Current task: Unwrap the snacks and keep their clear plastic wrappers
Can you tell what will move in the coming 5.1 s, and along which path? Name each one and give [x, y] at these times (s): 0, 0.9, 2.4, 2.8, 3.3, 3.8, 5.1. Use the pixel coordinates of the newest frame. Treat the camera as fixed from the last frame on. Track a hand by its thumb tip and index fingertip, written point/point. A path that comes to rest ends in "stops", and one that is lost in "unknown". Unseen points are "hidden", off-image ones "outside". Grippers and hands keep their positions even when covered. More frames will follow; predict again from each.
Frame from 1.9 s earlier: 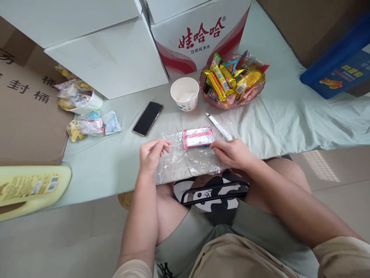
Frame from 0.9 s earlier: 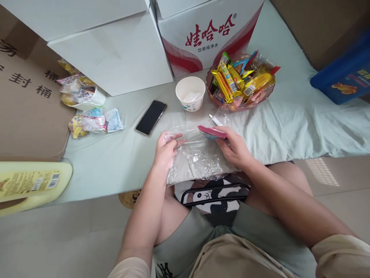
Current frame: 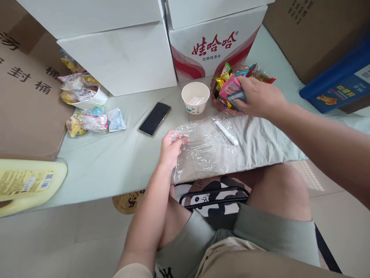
pink and blue snack packets: [232, 90] [238, 94] [236, 98] stops
clear plastic wrapper: [202, 149] [204, 150] [202, 150] [197, 151] [205, 153] [214, 158] [209, 153]
left hand: [184, 142]/[179, 137] [185, 142]/[180, 137] [190, 137]/[180, 137] [172, 126]/[171, 133] [189, 157]/[189, 156] [202, 196]/[203, 178] [179, 147]/[179, 153]
right hand: [233, 98]/[234, 85] [244, 101]/[248, 100] [219, 148]/[212, 140] [216, 176]/[204, 156] [224, 192]/[215, 175] [250, 170]/[249, 171] [245, 146]/[242, 152]

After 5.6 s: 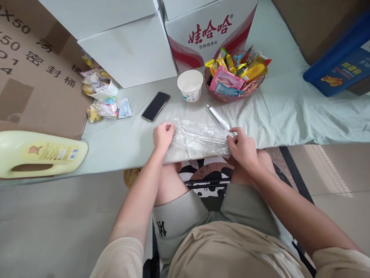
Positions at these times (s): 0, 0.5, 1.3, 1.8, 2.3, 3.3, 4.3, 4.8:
clear plastic wrapper: [198, 137] [199, 145] [204, 134] [199, 134] [198, 135] [198, 145] [202, 143] [203, 139]
left hand: [175, 125]/[173, 130] [176, 130]/[174, 121] [186, 129]/[190, 128] [189, 130]/[188, 128] [184, 128]/[185, 130] [188, 128]/[188, 133] [192, 139]/[190, 133] [195, 134]/[193, 132]
right hand: [229, 137]/[228, 134] [228, 153]/[224, 138] [205, 129]/[208, 130] [207, 132]/[203, 123] [213, 133]/[210, 136] [220, 148]/[214, 154] [212, 135]/[216, 122] [211, 132]/[211, 133]

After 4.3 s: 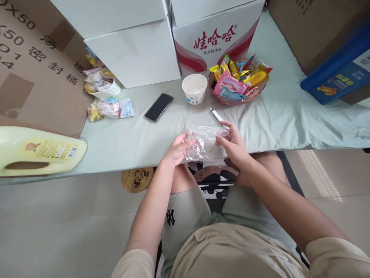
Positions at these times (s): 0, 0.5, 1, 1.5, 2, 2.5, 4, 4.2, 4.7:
clear plastic wrapper: [205, 144] [206, 140] [209, 140] [204, 135] [208, 134] [215, 132] hidden hidden hidden
left hand: [196, 139]/[193, 134] [199, 135]/[195, 133] [194, 135]/[194, 137] [193, 136]/[183, 126] [190, 135]/[185, 134] [216, 130]/[207, 127] unknown
right hand: [216, 136]/[219, 124] [214, 134]/[214, 135] [231, 129]/[222, 137] [215, 139]/[218, 132] [217, 139]/[222, 140] [219, 135]/[220, 136] [221, 135]/[220, 138] [220, 137]/[219, 139] [217, 141]/[217, 143]

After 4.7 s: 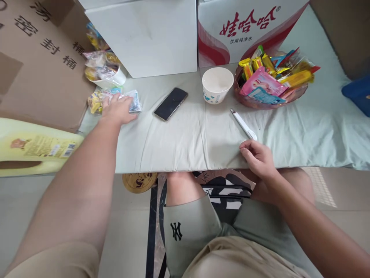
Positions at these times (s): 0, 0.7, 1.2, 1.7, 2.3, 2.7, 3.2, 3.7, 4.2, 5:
blue and white snack packet: [132, 101] [165, 99] [212, 136] [229, 139] [227, 142] [228, 142] [224, 135] [224, 134] [226, 136] [231, 138]
clear plastic wrapper: [132, 101] [165, 99] [211, 135] [228, 139] [227, 142] [228, 142] [224, 135] [224, 134] [225, 135] [231, 138]
white utility knife: [243, 124] [243, 124] [243, 124] [243, 124] [243, 124] [243, 124] [243, 124] [255, 130] [245, 146] [290, 131]
left hand: [135, 116]/[131, 101] [150, 103]/[156, 98] [193, 135]/[192, 125] [218, 137]/[223, 137] [225, 142]/[224, 130] [230, 144]/[221, 128] [223, 136]/[208, 128] [223, 137]/[206, 129] [226, 138]/[210, 130] [227, 139]/[214, 129]
right hand: [241, 150]/[240, 151] [242, 150]/[240, 152] [242, 148]/[239, 146] [237, 148]/[237, 150] [236, 146]/[237, 142] [237, 146]/[238, 139] [248, 141]/[245, 138] [264, 137]/[256, 133] [254, 152]/[244, 151] [264, 148]/[261, 131]

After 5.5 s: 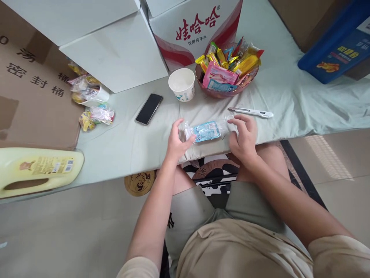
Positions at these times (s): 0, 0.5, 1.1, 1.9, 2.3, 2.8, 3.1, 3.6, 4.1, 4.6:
blue and white snack packet: [204, 132] [200, 135] [202, 139] [195, 138] [195, 139] [196, 139] [196, 142] [196, 141] [195, 141] [192, 141]
clear plastic wrapper: [204, 131] [196, 133] [199, 149] [194, 148] [198, 152] stops
left hand: [191, 132]/[183, 126] [176, 127]/[167, 124] [173, 124]/[172, 130] [172, 124]/[171, 130] stops
right hand: [233, 133]/[224, 123] [219, 136]/[214, 125] [221, 145]/[216, 142] [201, 140]/[198, 137] [195, 144]/[193, 140] [200, 144]/[189, 136] [201, 144]/[188, 136] [204, 142]/[189, 136] [203, 143]/[192, 137] [189, 149]/[188, 138]

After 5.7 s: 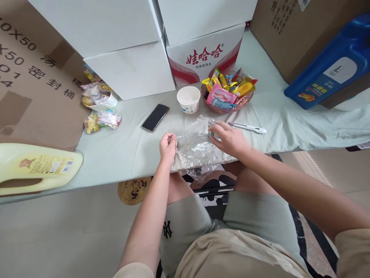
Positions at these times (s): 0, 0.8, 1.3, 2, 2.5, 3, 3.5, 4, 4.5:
blue and white snack packet: [215, 133] [217, 70] [214, 77] [210, 84] [210, 90] [210, 88] [213, 83] stops
left hand: [176, 134]/[175, 138] [176, 135]/[174, 138] [176, 135]/[174, 139] [176, 134]/[174, 139] [176, 134]/[174, 139] [177, 134]/[174, 139] [176, 135]/[175, 139] [176, 131]/[174, 134] [181, 144]/[178, 133]
right hand: [214, 135]/[209, 129] [218, 83]/[215, 59] unknown

